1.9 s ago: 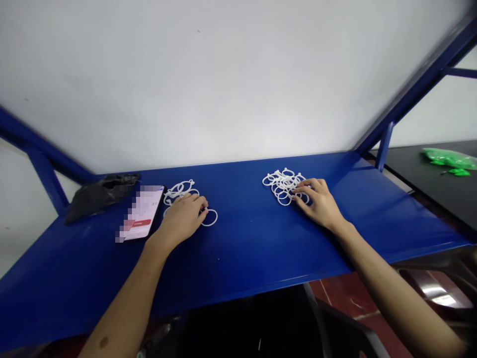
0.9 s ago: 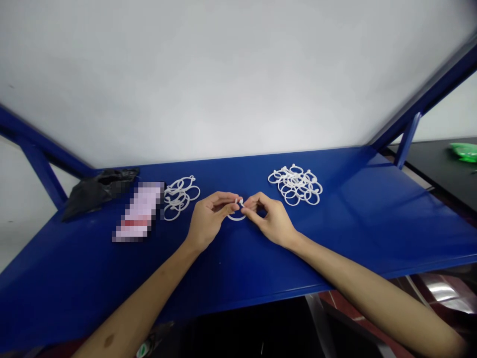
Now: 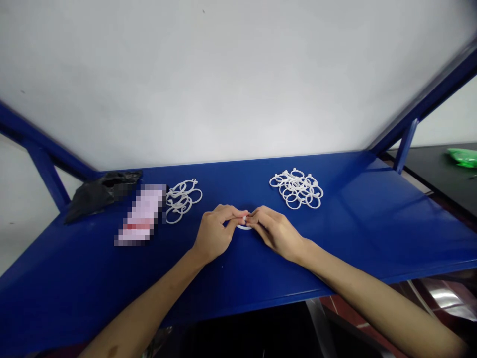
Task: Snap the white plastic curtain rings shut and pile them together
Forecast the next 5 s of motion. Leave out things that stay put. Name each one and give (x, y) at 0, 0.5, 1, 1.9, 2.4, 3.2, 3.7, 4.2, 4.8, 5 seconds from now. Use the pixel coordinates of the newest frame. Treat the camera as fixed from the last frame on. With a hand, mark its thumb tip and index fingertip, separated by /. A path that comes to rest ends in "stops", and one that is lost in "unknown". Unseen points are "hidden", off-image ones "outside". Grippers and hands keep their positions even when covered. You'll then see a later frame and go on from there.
white plastic curtain ring: (244, 222) (273, 198) (279, 194) hidden hidden hidden hidden hidden hidden hidden
white plastic curtain ring: hidden hidden hidden hidden (204, 195) (246, 207) (245, 216) (245, 219) (255, 203) (282, 187)
left hand: (241, 215)/(247, 217) (230, 202)/(230, 185) (196, 199)/(195, 194) (204, 196)/(197, 195) (208, 196)/(205, 199) (239, 211)/(240, 196) (241, 210)/(248, 204) (238, 215)/(251, 205) (239, 209)/(239, 191) (207, 202)/(199, 191)
right hand: (251, 224)/(248, 228) (275, 190)/(274, 194) (285, 187)/(284, 188) (257, 210)/(256, 210) (273, 198)/(274, 198) (253, 210)/(249, 203) (252, 217)/(241, 215) (255, 222)/(241, 220) (258, 204)/(252, 203) (281, 183)/(275, 181)

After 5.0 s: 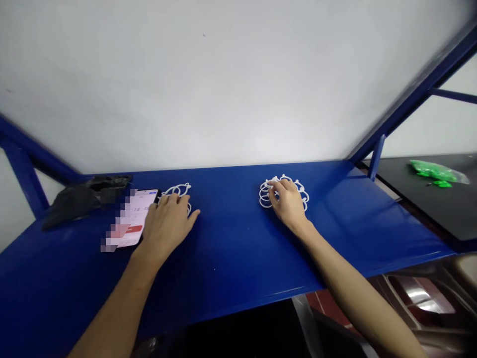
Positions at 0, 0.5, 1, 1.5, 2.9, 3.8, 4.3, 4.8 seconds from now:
white plastic curtain ring: hidden hidden (235, 207) (234, 220) (281, 198) hidden hidden hidden
white plastic curtain ring: hidden hidden (185, 208) (185, 208) hidden (194, 206) (236, 212) (237, 217)
left hand: (200, 206)/(192, 196) (183, 197)/(186, 188) (238, 220)/(243, 218) (232, 214)/(239, 209) (191, 203)/(193, 196) (198, 206)/(199, 197) (236, 223)/(240, 226) (231, 211)/(235, 214)
right hand: (271, 188)/(266, 186) (268, 188)/(265, 186) (241, 212)/(240, 208) (241, 220)/(237, 223) (278, 197)/(275, 195) (254, 212)/(250, 211) (242, 214)/(242, 208) (242, 218)/(239, 220)

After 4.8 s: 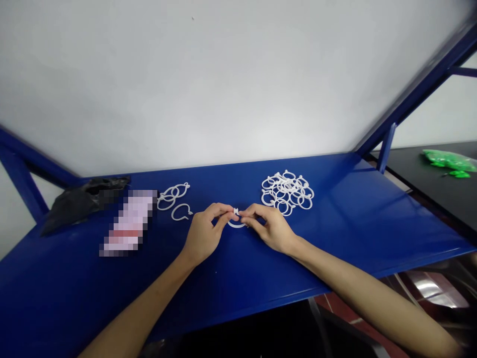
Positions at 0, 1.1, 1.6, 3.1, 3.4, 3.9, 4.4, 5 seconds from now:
white plastic curtain ring: (237, 219) (309, 200) (309, 202) hidden hidden hidden hidden hidden
white plastic curtain ring: (181, 212) (185, 210) (195, 211) (231, 225) (233, 225) (273, 191) hidden hidden
white plastic curtain ring: (180, 190) (180, 190) (180, 190) (180, 190) (180, 190) (181, 189) (182, 195) (228, 211)
left hand: (231, 211)/(235, 214) (187, 208)/(188, 201) (198, 210)/(200, 205) (229, 211)/(226, 212) (228, 213)/(228, 215) (194, 198)/(191, 191) (188, 196)/(186, 191) (225, 207)/(224, 205)
right hand: (243, 218)/(240, 220) (303, 194)/(302, 196) (302, 196)/(301, 199) (234, 219)/(231, 223) (234, 224)/(230, 225) (273, 182)/(271, 179) (273, 185)/(269, 177) (236, 209)/(234, 208)

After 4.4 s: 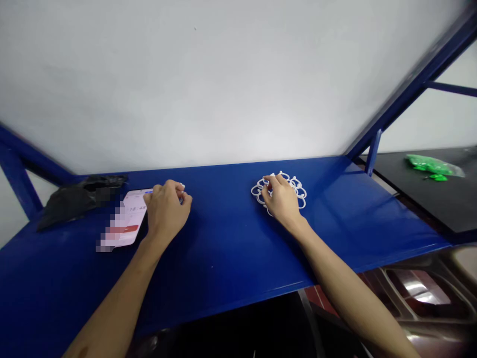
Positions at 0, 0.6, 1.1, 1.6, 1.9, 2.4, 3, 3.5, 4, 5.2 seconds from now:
white plastic curtain ring: (180, 193) (225, 208) (226, 217) (274, 185) (292, 175) (296, 185) hidden hidden hidden hidden
white plastic curtain ring: (170, 195) (170, 195) (170, 195) (171, 197) (186, 198) (195, 198) (216, 198) (230, 203) (227, 209) (269, 187)
white plastic curtain ring: (164, 201) (164, 201) (164, 201) (164, 201) (164, 201) (164, 201) (164, 201) (164, 201) (164, 201) (202, 202)
left hand: (185, 194)/(184, 189) (222, 205)/(220, 202) (228, 210)/(224, 212) (185, 194)/(180, 186) (192, 199)/(190, 199) (199, 201)/(196, 207) (218, 202)/(216, 207) (222, 201)/(220, 194) (223, 203)/(222, 202) (195, 198)/(194, 202)
right hand: (268, 185)/(264, 177) (232, 206)/(230, 205) (232, 216)/(232, 221) (268, 177)/(264, 178) (296, 170)/(294, 171) (300, 178)/(298, 179) (242, 202)/(240, 195) (236, 206)/(232, 198) (235, 211)/(229, 211) (269, 185)/(266, 182)

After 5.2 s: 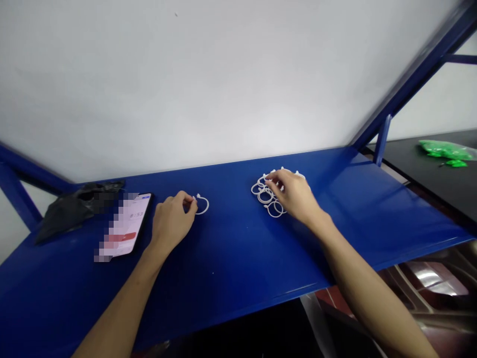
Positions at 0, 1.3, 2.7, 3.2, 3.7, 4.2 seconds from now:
white plastic curtain ring: (200, 205) (294, 180) hidden hidden hidden hidden
left hand: (194, 201)/(192, 205) (216, 205)/(216, 197) (214, 205)/(212, 196) stops
right hand: (270, 182)/(267, 180) (296, 175)/(288, 175) (232, 247)/(226, 219) (232, 247)/(227, 219) (242, 210)/(238, 204) (267, 195)/(262, 193)

